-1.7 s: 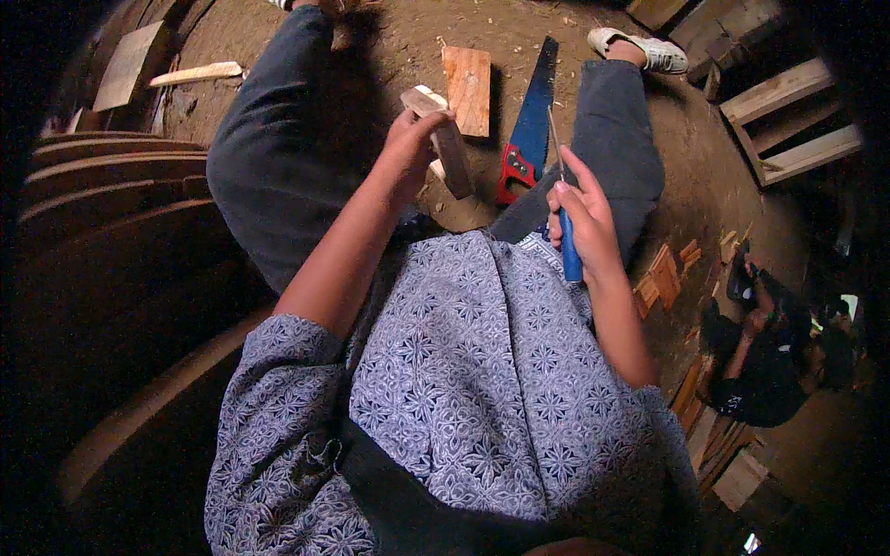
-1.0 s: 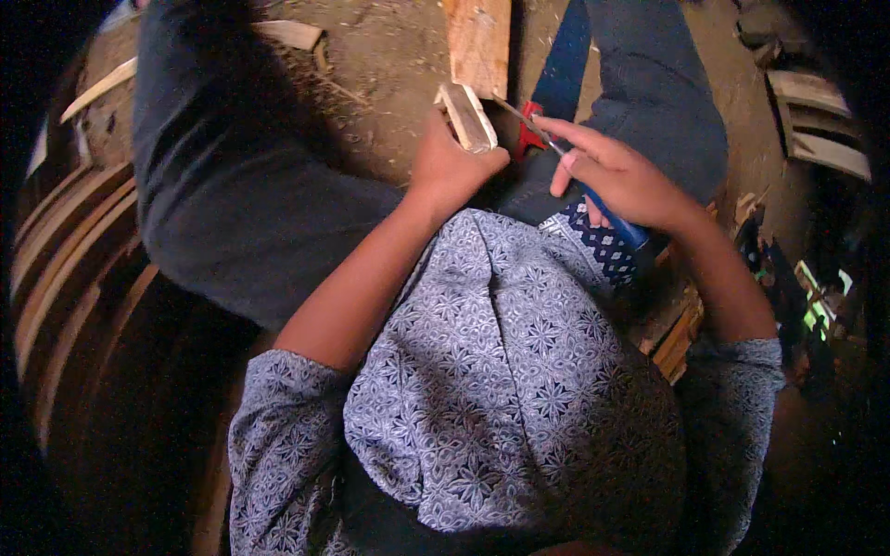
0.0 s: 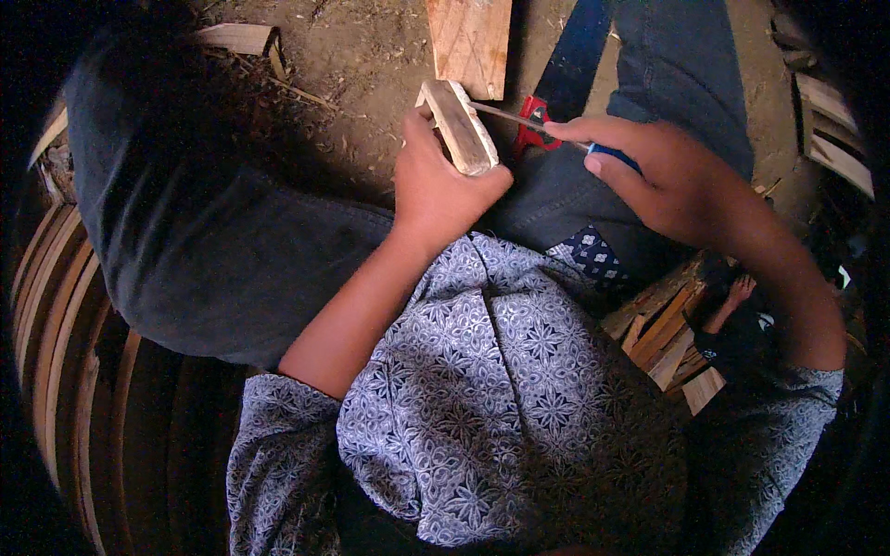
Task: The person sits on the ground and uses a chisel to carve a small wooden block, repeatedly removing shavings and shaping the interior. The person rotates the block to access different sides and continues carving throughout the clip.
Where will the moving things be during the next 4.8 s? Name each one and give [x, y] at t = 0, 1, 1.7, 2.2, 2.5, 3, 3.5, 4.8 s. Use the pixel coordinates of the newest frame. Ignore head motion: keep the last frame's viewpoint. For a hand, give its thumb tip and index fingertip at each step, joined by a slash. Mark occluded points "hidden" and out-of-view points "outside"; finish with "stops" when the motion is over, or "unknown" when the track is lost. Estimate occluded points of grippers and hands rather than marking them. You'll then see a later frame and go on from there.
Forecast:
small wooden box frame: [458, 128] [461, 129] [476, 128] [465, 110] [470, 119] [479, 121] [479, 123] [482, 116]
blue-handled chisel: [584, 145] [559, 115] [586, 103] [579, 115] [579, 107] [581, 106] [568, 92] [566, 86]
left hand: [494, 166]/[438, 116] [497, 162]/[441, 119] [503, 170]/[457, 117] [494, 136]/[455, 108] [503, 147]/[461, 115] [511, 152]/[465, 116] [512, 151]/[464, 116] [513, 144]/[468, 110]
right hand: [604, 159]/[571, 133] [561, 126]/[536, 105] [618, 131]/[581, 89] [611, 121]/[581, 91] [608, 116]/[590, 109] [603, 108]/[586, 102] [584, 98]/[569, 88] [576, 90]/[571, 82]

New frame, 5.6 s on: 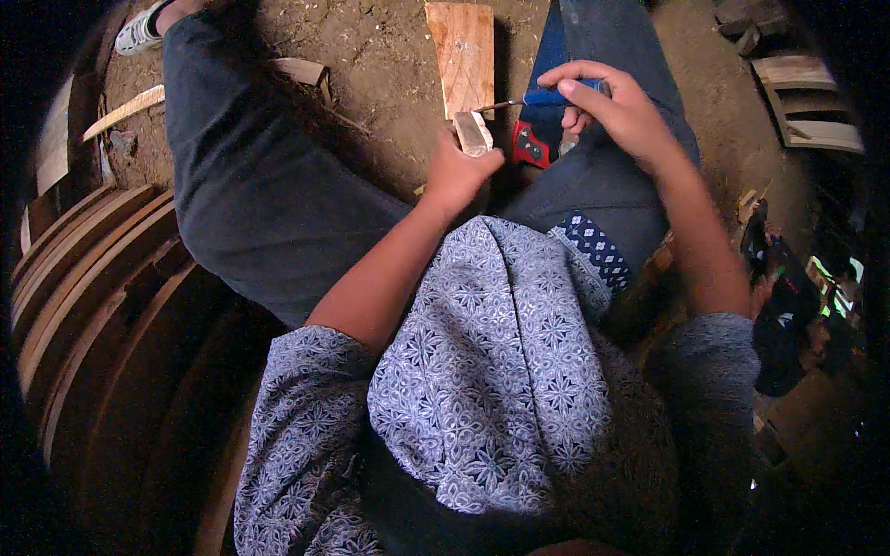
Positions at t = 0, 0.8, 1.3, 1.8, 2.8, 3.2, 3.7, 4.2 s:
blue-handled chisel: [533, 99] [549, 96] [575, 90] [553, 109] [548, 101] [564, 98] [568, 101] [544, 105]
right hand: [562, 85]/[545, 81] [596, 44]/[594, 67] [628, 52]/[618, 75] [592, 61]/[584, 97] [610, 58]/[600, 97] [636, 62]/[623, 101] [649, 60]/[643, 104] [578, 64]/[576, 99]

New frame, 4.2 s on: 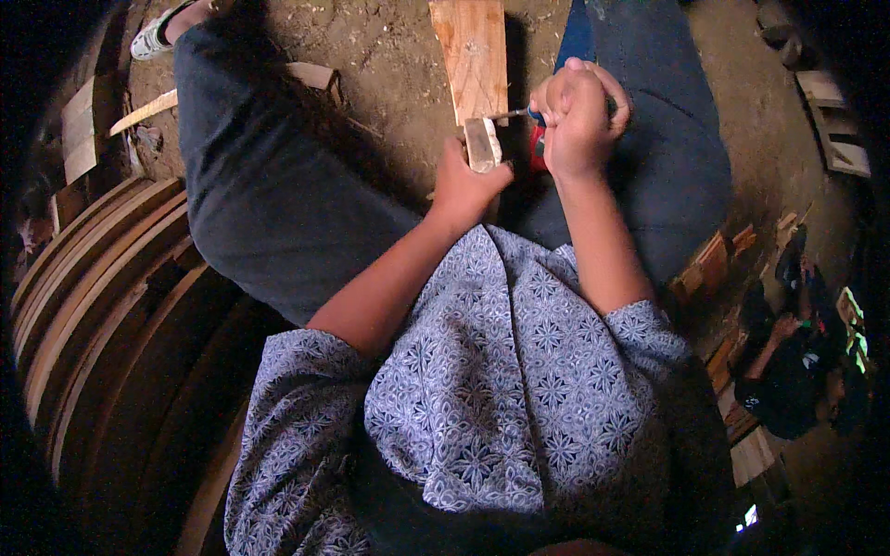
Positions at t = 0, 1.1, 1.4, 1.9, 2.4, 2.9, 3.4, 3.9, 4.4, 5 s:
blue-handled chisel: [538, 111] [565, 112] [546, 110] [535, 107] [580, 127] [533, 123] [531, 120] [555, 117] [546, 113] [537, 120]
left hand: [506, 165]/[472, 144] [507, 169]/[471, 143] [505, 165]/[469, 140] [509, 166]/[464, 142] [506, 185]/[465, 149] [511, 186]/[468, 150] [506, 179]/[464, 144] stops
right hand: [570, 65]/[572, 103] [661, 76]/[646, 128] [610, 67]/[596, 88] [587, 59]/[584, 100] [701, 83]/[680, 148] [612, 54]/[602, 87] [605, 61]/[591, 83] [651, 66]/[635, 60] [613, 58]/[604, 94] [593, 71]/[583, 53]

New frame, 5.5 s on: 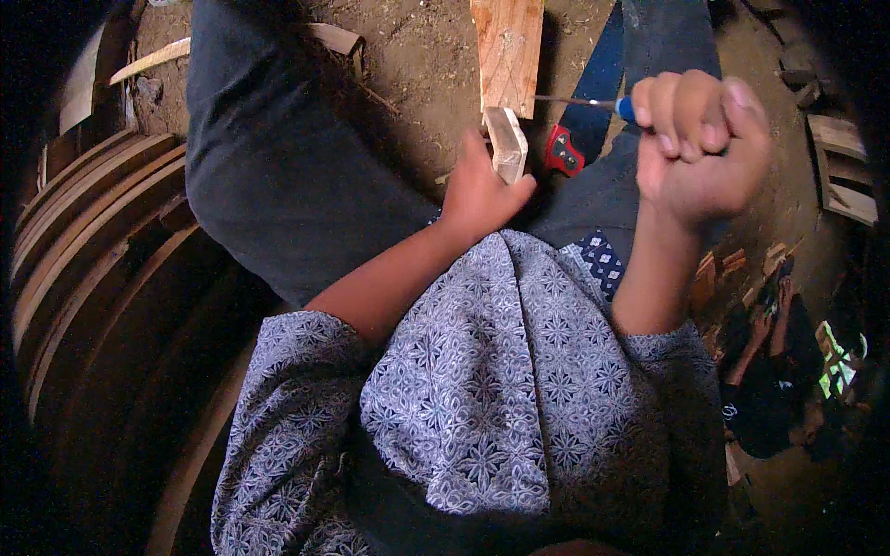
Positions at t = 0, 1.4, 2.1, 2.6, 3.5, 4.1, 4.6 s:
small wooden box frame: [505, 145] [508, 142] [508, 141] [508, 142] [477, 162] stops
blue-handled chisel: [626, 107] [557, 104] [539, 100] [548, 93] [582, 131] [541, 171] [546, 149]
left hand: [523, 178]/[484, 135] [532, 176]/[488, 138] [533, 178]/[489, 137] [530, 175]/[488, 129] [608, 184]/[584, 109] [615, 218]/[606, 179] [618, 194]/[602, 165]
right hand: [740, 95]/[719, 145] [619, 35]/[627, 88] [593, 51]/[591, 90] [584, 40]/[586, 38] [626, 103]/[624, 146] [697, 261]/[644, 265] [674, 190]/[641, 237]

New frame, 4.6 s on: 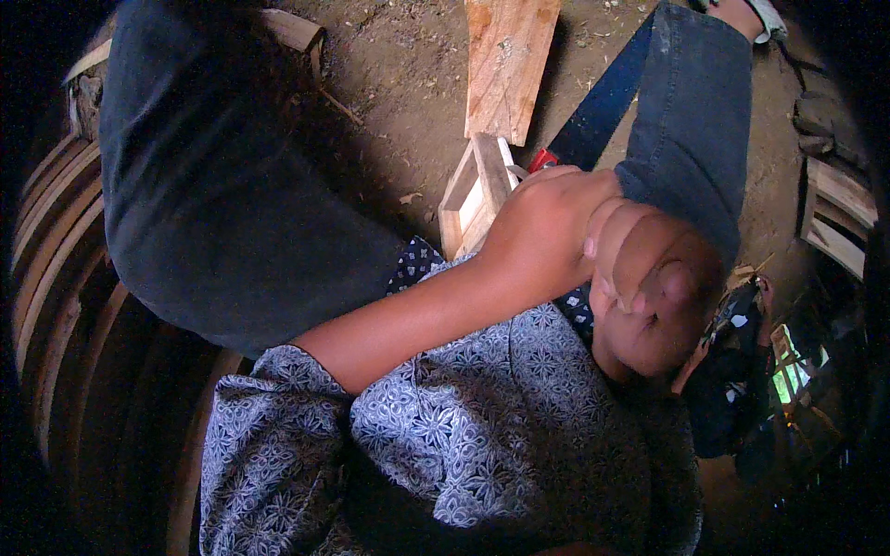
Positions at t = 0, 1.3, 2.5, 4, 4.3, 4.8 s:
small wooden box frame: [477, 192] [477, 192] [441, 119] [494, 131] [479, 139] [466, 136]
blue-handled chisel: [563, 202] [583, 211] [634, 222] [562, 185] [539, 198] [585, 167]
left hand: [616, 239]/[606, 213] [669, 332]/[684, 285] [433, 187]/[421, 131] [467, 203]/[480, 141] [516, 226]/[493, 163] [475, 175]/[461, 153]
right hand: [682, 294]/[642, 309] [641, 233]/[615, 254] [632, 212]/[610, 197] [534, 160]/[545, 137] [508, 163]/[517, 125] [580, 129]/[558, 124]

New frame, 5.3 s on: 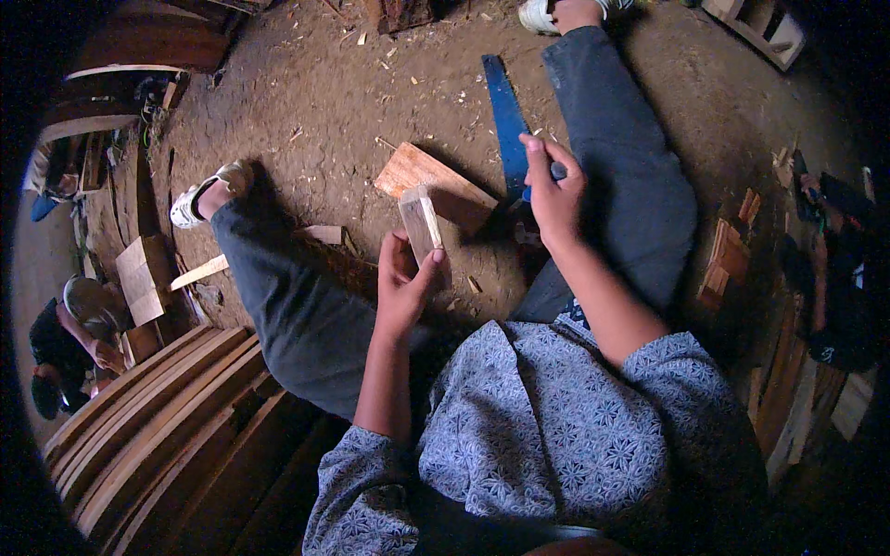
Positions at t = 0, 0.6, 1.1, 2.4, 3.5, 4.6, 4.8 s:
small wooden box frame: [421, 229] [423, 218] [426, 223] [439, 223] stops
blue-handled chisel: [551, 175] [531, 158] [492, 216] [508, 153] [499, 178] [526, 174] [499, 171]
left hand: [439, 249]/[419, 239] [452, 250]/[422, 219] [468, 262]/[436, 221] [443, 245]/[416, 230] [453, 245]/[427, 237] stops
right hand: [531, 140]/[523, 139] [510, 159]/[509, 152] [454, 214]/[454, 204] [495, 99]/[512, 150] [474, 159]/[486, 179] [495, 146]/[505, 173] [474, 149]/[489, 169]

